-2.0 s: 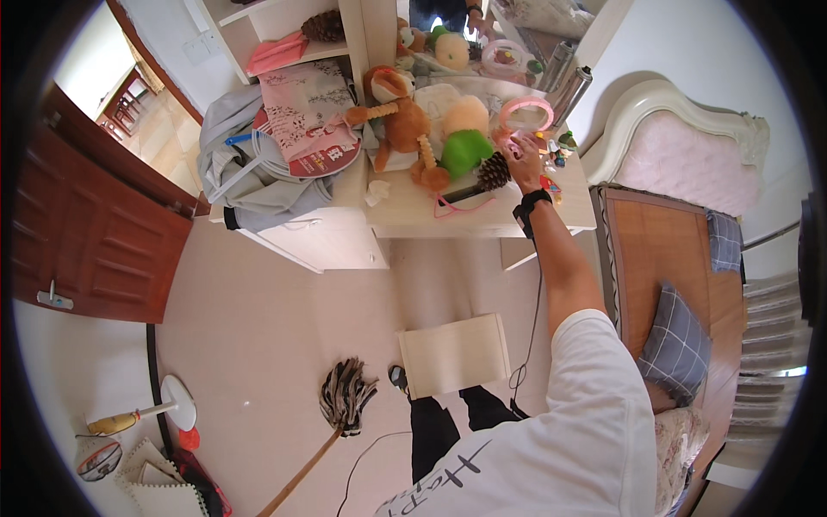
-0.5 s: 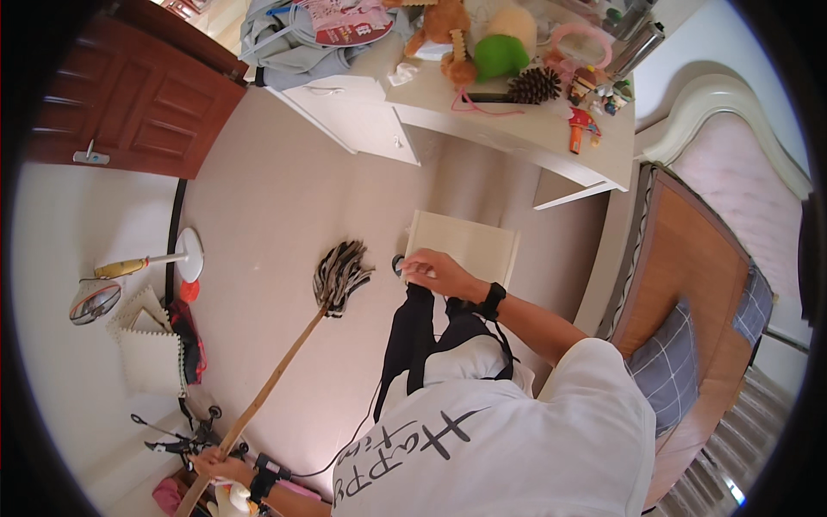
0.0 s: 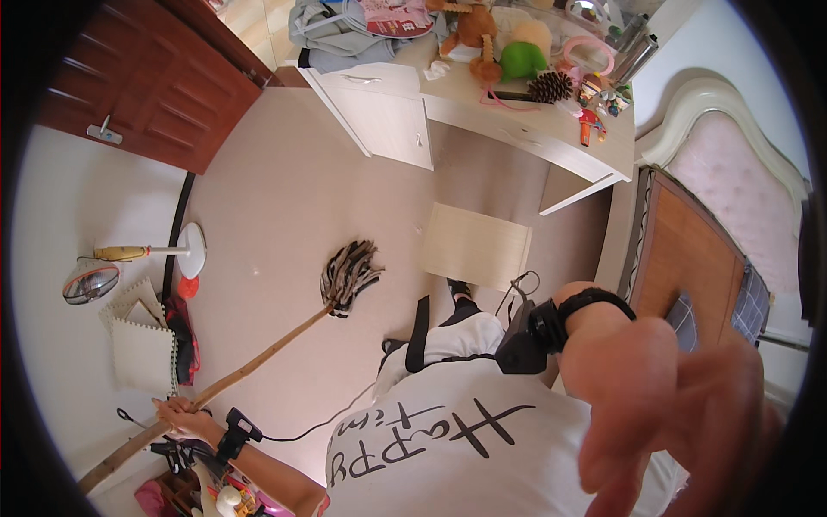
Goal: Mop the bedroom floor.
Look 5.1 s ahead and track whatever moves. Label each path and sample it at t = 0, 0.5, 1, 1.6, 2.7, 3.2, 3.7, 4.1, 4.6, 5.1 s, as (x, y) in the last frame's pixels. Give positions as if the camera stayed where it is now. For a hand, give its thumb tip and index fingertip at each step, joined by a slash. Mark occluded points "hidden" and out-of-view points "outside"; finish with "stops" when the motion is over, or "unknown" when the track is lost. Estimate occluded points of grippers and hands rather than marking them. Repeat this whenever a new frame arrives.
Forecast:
string mop with wooden handle: (265, 355) (240, 397) (279, 381) (265, 334) (254, 317) (237, 382) (337, 413) (317, 429) (203, 414) (195, 347)
left hand: (154, 398)/(172, 410) (155, 442)/(140, 438) unknown
right hand: outside (254, 397)/(249, 382) (266, 361)/(280, 359) (266, 325)/(270, 323) (237, 311)/(246, 315) (250, 342)/(268, 355) (391, 381)/(399, 383) (373, 392)/(379, 396) (232, 384)/(231, 378) (242, 307)/(240, 306)

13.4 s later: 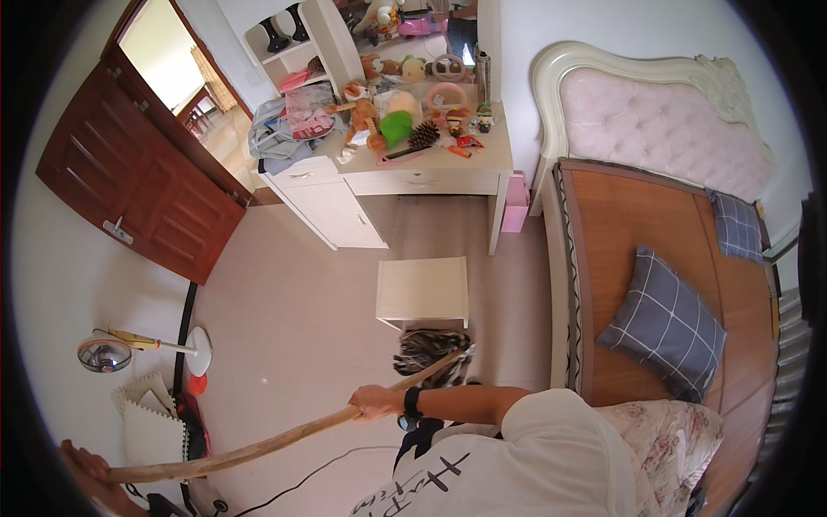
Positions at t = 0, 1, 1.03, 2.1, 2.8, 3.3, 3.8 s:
string mop with wooden handle: (355, 411) (352, 441) (351, 444) (227, 416) (181, 334) (161, 355) (248, 412)
right hand: (356, 416)/(358, 409) (393, 417)/(396, 414) (391, 420)/(395, 417) (228, 415)/(230, 413) (211, 332)/(213, 329) (174, 348)/(179, 348) (281, 408)/(287, 410)

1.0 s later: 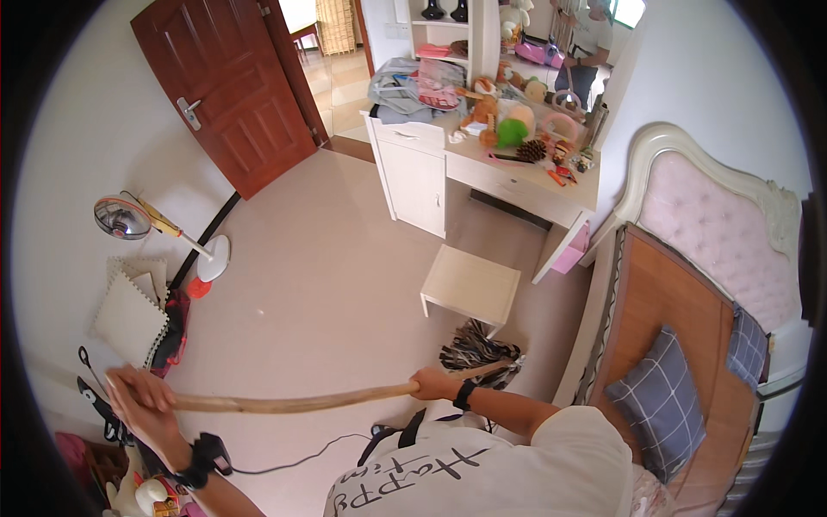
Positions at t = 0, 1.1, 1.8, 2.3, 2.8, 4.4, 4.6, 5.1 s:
string mop with wooden handle: (394, 390) (236, 324) (230, 224) (195, 236) (260, 330) (180, 383) (201, 405) (248, 475)
right hand: (413, 388)/(416, 387) (238, 324)/(240, 323) (254, 239)/(257, 237) (208, 237)/(213, 240) (293, 340)/(297, 344) (165, 367)/(171, 366) (213, 390)/(218, 391) (287, 472)/(290, 470)

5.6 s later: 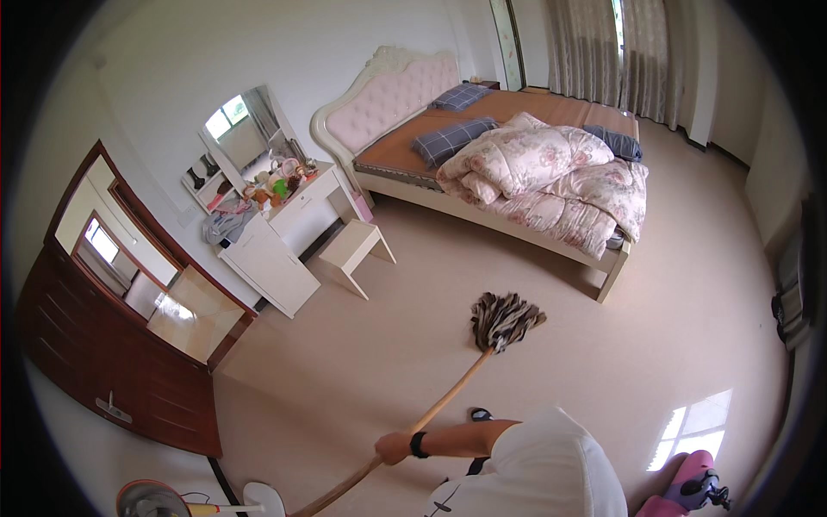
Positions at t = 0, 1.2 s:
string mop with wooden handle: (413, 430) (576, 321)
left hand: outside (546, 387)/(543, 410)
right hand: (388, 454)/(389, 453) (544, 335)/(543, 335)

